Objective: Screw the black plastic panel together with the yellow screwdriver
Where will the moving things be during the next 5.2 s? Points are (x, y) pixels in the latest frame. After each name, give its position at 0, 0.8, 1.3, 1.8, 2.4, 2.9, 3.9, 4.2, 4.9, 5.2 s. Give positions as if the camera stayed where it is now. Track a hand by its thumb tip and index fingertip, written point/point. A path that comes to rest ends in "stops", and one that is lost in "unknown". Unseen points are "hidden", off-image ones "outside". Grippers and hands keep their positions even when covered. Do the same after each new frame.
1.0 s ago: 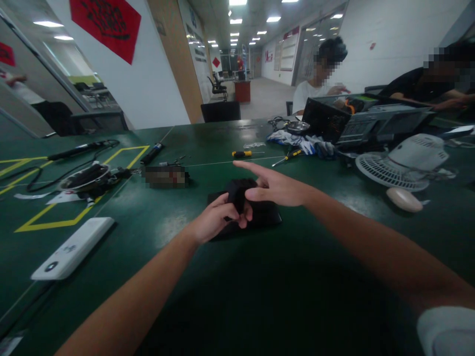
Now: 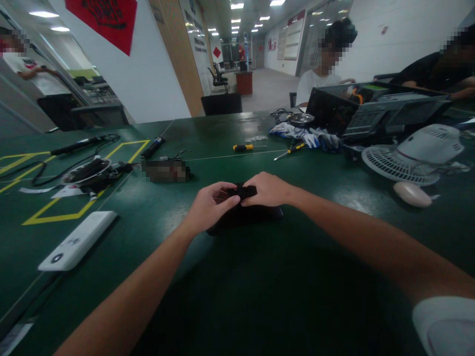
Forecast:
black plastic panel: (245, 209) (245, 209) (244, 206) (247, 207) (244, 207) (245, 216) (247, 214) (248, 214) (247, 192) (246, 193)
small silver screw: hidden hidden hidden hidden hidden hidden hidden hidden (281, 171) (252, 180)
left hand: (241, 199)/(237, 190) (237, 198)/(233, 183) (241, 224)/(249, 186) (240, 216)/(245, 178) (240, 216)/(245, 180) (236, 198)/(242, 200) (199, 209)/(201, 196) (229, 227)/(214, 207) (232, 196)/(225, 185) (232, 196)/(226, 185)
right hand: (241, 205)/(248, 202) (243, 202)/(238, 181) (269, 196)/(269, 184) (267, 217)/(264, 189) (274, 201)/(274, 204) (268, 177)/(278, 192) (296, 183)/(291, 187) (294, 185)/(291, 187) (281, 171)/(282, 169) (251, 184)/(251, 181)

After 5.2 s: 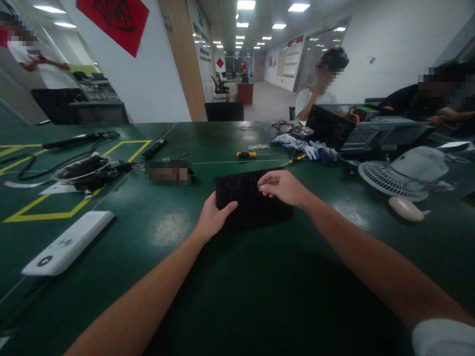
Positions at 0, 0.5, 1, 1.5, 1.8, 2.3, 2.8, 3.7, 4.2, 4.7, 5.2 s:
black plastic panel: (252, 199) (253, 199) (253, 200) (254, 198) (253, 198) (251, 198) (252, 196) (245, 192) stops
long yellow and black screwdriver: (292, 161) (292, 161) (292, 161) (292, 161) (292, 161) (293, 161) (301, 165) (290, 167) (281, 174) (275, 176) (274, 178)
small silver screw: (259, 187) (255, 185) (255, 186) (254, 187) (253, 187) (250, 188) (251, 187) (245, 181) stops
right hand: (259, 190)/(258, 188) (258, 190)/(255, 189) (256, 189)/(257, 187) (300, 179)/(298, 178) (312, 175)/(312, 167) (296, 165)/(298, 160) (301, 168)/(303, 166) (305, 172)/(298, 171) (286, 175)/(285, 175) (281, 175)/(280, 179) (278, 178)/(276, 182)

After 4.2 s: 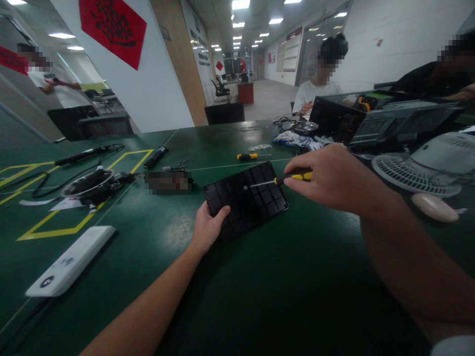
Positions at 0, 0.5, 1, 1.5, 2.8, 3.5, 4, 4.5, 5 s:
long yellow and black screwdriver: (280, 181) (273, 184) stops
right hand: (287, 180)/(286, 180) (281, 181)/(280, 185) (278, 185)/(277, 188) (281, 187)/(278, 184) (278, 182)/(277, 179) (282, 187)/(278, 185) (279, 181)/(282, 179) (282, 188)/(281, 180) (283, 187)/(282, 185)

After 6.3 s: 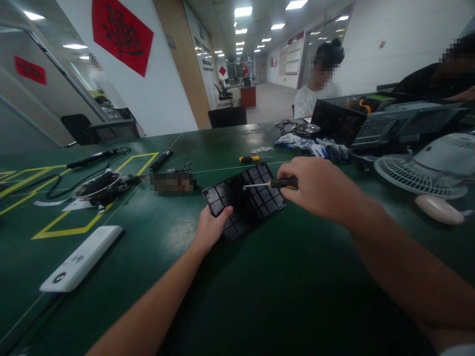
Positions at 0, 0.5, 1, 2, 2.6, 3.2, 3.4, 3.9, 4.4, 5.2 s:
right hand: (286, 187)/(283, 186) (287, 183)/(283, 180) (280, 186)/(279, 184) (287, 180)/(288, 178) (281, 180)/(281, 177) (279, 181)/(279, 180) (279, 181)/(278, 182) (282, 186)/(283, 183) (278, 182)/(280, 184) (282, 182)/(280, 179)

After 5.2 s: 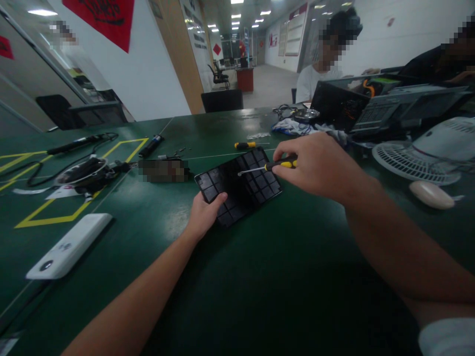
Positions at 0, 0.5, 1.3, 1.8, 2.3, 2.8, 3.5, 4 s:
right hand: (277, 166)/(275, 164) (276, 169)/(273, 167) (274, 166)/(283, 169) (281, 166)/(283, 161) (277, 166)/(276, 160) (275, 167)/(276, 162) (281, 169)/(283, 158) (280, 166)/(279, 160)

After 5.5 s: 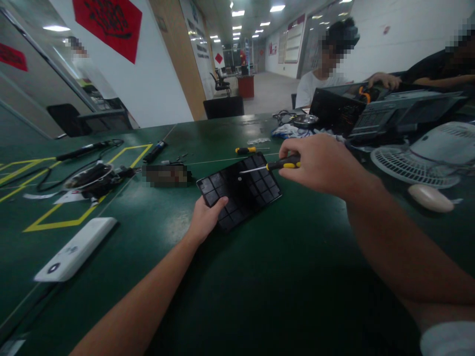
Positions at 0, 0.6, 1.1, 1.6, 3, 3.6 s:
long yellow and black screwdriver: (272, 166) (268, 171) (268, 173) (269, 175) (268, 171) (267, 172)
right hand: (287, 168)/(285, 163) (280, 172)/(280, 168) (278, 174)/(282, 172) (272, 174)/(288, 177) (275, 172)/(275, 165) (273, 173)/(275, 168)

